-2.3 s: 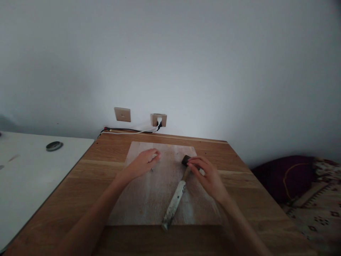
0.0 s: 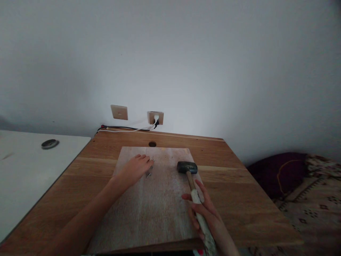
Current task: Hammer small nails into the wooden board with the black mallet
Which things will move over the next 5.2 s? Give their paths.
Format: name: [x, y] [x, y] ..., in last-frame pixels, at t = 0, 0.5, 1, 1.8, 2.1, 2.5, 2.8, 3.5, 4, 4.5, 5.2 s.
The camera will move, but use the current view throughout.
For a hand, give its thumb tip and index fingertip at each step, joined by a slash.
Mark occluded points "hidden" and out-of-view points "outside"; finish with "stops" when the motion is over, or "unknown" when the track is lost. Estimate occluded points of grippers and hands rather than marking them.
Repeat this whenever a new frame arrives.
black mallet with white handle: [195, 197] [201, 192] [204, 191] [200, 181] [192, 190] [195, 189] [196, 189] [193, 188] [187, 174] [186, 177] [183, 178]
left hand: [145, 166]/[151, 166] [173, 157]/[176, 157] [177, 157]/[182, 156] [159, 157]/[163, 156] [151, 163]/[155, 163] [157, 161]/[160, 164] [168, 155]/[172, 155] [171, 156]/[174, 157] [172, 157]/[176, 149] stops
right hand: [191, 201]/[196, 182] [196, 196]/[198, 182] [196, 194]/[193, 187] [192, 180]/[190, 173] [187, 191]/[184, 183] [189, 189]/[188, 183] [189, 188]/[188, 183] [189, 188]/[189, 183] [187, 175]/[183, 177] [185, 179]/[182, 180] [182, 179]/[180, 175]

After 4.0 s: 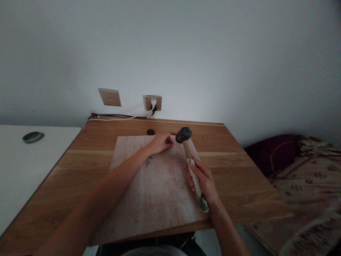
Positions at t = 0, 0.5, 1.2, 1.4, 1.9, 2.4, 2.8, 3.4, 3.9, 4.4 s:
left hand: [171, 145]/[176, 136] [171, 145]/[175, 135] [170, 145]/[176, 136] [170, 145]/[176, 136] [170, 145]/[176, 136] [161, 149]/[164, 146] [147, 157]/[150, 155] [161, 144]/[163, 146] [156, 149]/[160, 150] [159, 148]/[162, 148]
right hand: [189, 163]/[185, 165] [187, 167]/[184, 168] [184, 167]/[182, 163] stops

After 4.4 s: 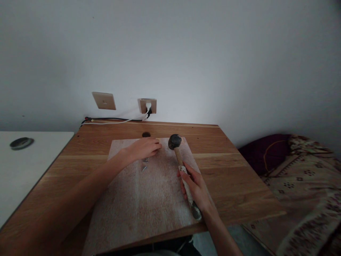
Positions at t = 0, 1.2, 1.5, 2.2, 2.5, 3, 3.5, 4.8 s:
black mallet with white handle: [183, 171] [182, 170] [179, 170] [175, 171] [176, 172] [176, 172] [173, 170] [169, 169]
left hand: [155, 151]/[158, 151] [162, 148]/[162, 148] [160, 148]/[163, 142] [147, 156]/[150, 154] [147, 158]/[150, 160] [154, 146]/[157, 147] [153, 148]/[157, 146] [146, 148]/[148, 148]
right hand: [179, 171]/[176, 168] [179, 169]/[177, 169] [175, 169]/[174, 172] [171, 170]/[169, 169] [171, 171]/[170, 168] [172, 170]/[172, 174] [169, 170]/[168, 173] [166, 169]/[164, 167]

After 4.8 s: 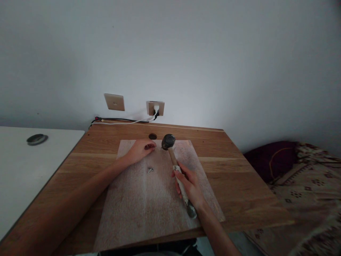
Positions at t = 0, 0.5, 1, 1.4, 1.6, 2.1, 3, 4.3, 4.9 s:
black mallet with white handle: [177, 171] [174, 171] [169, 171] [172, 170] [172, 170] [172, 170] [165, 172] [168, 170] [159, 170]
small metal nail: hidden hidden hidden [157, 160] [150, 147] [150, 148] [147, 146] [148, 150] [148, 150]
left hand: [153, 149]/[155, 149] [154, 150]/[158, 144] [147, 171]/[149, 168] [151, 164]/[154, 166] [150, 149]/[152, 150] [148, 148]/[151, 150] [147, 149]/[149, 144] [142, 149]/[144, 150] [138, 152]/[139, 145]
right hand: [174, 170]/[171, 168] [170, 170]/[166, 166] [165, 171]/[163, 164] [169, 170]/[166, 164] [169, 169]/[167, 164] [169, 170]/[166, 164] [161, 171]/[158, 165] [165, 169]/[162, 169] [154, 170]/[151, 163]

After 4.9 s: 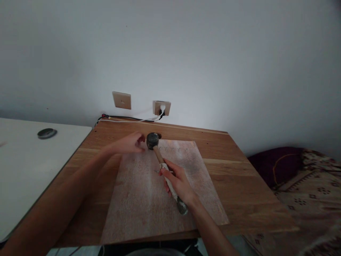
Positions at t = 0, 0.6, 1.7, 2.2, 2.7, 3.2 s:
black mallet with white handle: [165, 169] [173, 168] [157, 169] [184, 185] [177, 187] [213, 185]
pale wooden board: [162, 183] [162, 183] [162, 183] [162, 183] [162, 185] [197, 180]
small metal nail: hidden hidden hidden [172, 149] [173, 149] [198, 150]
small metal nail: hidden hidden hidden [167, 149] [166, 149] [193, 149]
small metal nail: hidden hidden hidden [160, 149] [161, 148] [188, 149]
small metal nail: [154, 148] [154, 148] [154, 148] [154, 148] [155, 148] [183, 148]
small metal nail: [149, 146] [149, 148] [149, 148] [149, 148] [150, 148] [179, 148]
small metal nail: [157, 172] hidden [138, 146] [143, 149] [143, 148] [174, 148]
left hand: [143, 150]/[144, 143] [152, 169]/[155, 171] [137, 150]/[141, 138] [134, 129]/[134, 121] [121, 192]/[127, 178] [172, 206]/[170, 186]
right hand: [161, 169]/[157, 161] [169, 166]/[166, 162] [152, 170]/[149, 164] [177, 185]/[175, 175] [173, 191]/[175, 181] [223, 209]/[222, 196]

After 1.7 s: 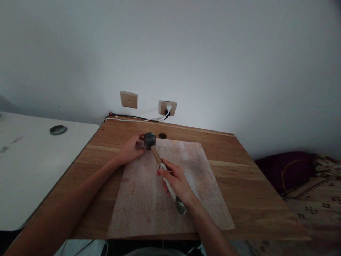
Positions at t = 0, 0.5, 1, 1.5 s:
black mallet with white handle: [163, 169] [189, 186] [182, 187] [219, 188]
pale wooden board: [168, 182] [168, 182] [167, 185] [203, 182]
small metal nail: hidden [178, 149] [178, 150] [204, 151]
small metal nail: hidden [172, 149] [172, 149] [198, 151]
small metal nail: hidden [166, 148] [166, 148] [193, 150]
small metal nail: [160, 148] [160, 148] [161, 148] [189, 149]
small metal nail: [155, 148] [155, 148] [155, 147] [185, 149]
small metal nail: [144, 145] [149, 148] [149, 147] [180, 148]
left hand: [143, 149]/[147, 137] [141, 128]/[141, 120] [127, 190]/[133, 176] [176, 206]/[175, 187]
right hand: [158, 169]/[154, 163] [182, 186]/[180, 176] [178, 192]/[180, 181] [229, 213]/[228, 199]

